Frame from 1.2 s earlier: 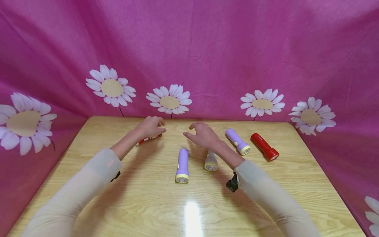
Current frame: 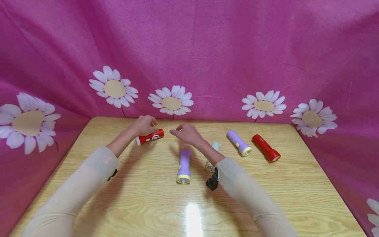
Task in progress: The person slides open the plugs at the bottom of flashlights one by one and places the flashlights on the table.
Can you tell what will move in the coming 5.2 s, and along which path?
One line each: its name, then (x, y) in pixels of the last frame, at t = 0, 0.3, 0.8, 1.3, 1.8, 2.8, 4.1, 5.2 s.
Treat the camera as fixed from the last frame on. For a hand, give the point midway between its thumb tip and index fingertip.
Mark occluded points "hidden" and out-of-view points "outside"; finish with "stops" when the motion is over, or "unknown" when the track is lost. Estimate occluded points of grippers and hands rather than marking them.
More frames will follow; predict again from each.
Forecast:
right hand: (177, 130) (173, 132) (167, 132) (165, 130) (164, 131) (162, 134) (161, 131) (163, 125)

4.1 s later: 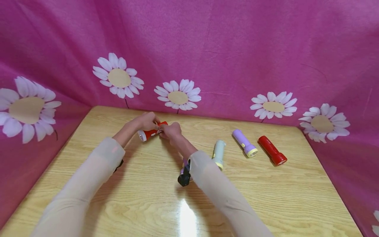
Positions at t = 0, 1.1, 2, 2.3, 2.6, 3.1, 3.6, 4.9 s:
red flashlight with white rim: (153, 131) (157, 127) (160, 127) (163, 128) (165, 128) (167, 129) stops
left hand: (164, 127) (168, 121) (170, 120) stops
right hand: (165, 127) (168, 120) (169, 120) (170, 120) stops

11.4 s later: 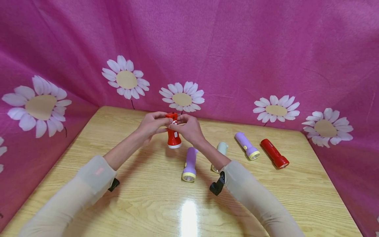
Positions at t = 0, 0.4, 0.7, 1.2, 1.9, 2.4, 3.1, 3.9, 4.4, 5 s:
red flashlight with white rim: (173, 130) (172, 131) (172, 131) (171, 132) (171, 133) (171, 137) (169, 141) (166, 147) stops
left hand: (174, 118) (173, 118) (173, 118) (172, 118) (172, 122) (172, 126) (171, 132) (169, 136) stops
right hand: (175, 123) (176, 124) (175, 124) (174, 124) (175, 126) (175, 130) (174, 135) (171, 140) stops

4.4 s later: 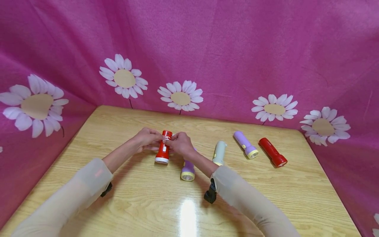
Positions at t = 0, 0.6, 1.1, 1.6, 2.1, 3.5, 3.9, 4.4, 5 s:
right hand: (170, 141) (169, 142) (169, 144) (169, 144) (168, 144) (170, 145) (173, 141) (178, 136) (186, 131)

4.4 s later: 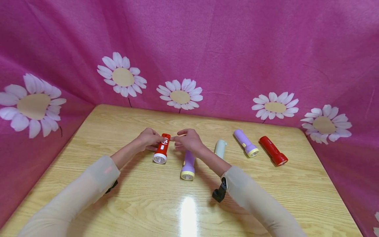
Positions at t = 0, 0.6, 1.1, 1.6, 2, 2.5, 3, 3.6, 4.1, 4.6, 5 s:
right hand: (178, 135) (186, 130) (194, 132) (197, 139) (198, 148) (196, 153) (193, 156) (191, 157) (190, 156) (191, 155) (192, 153)

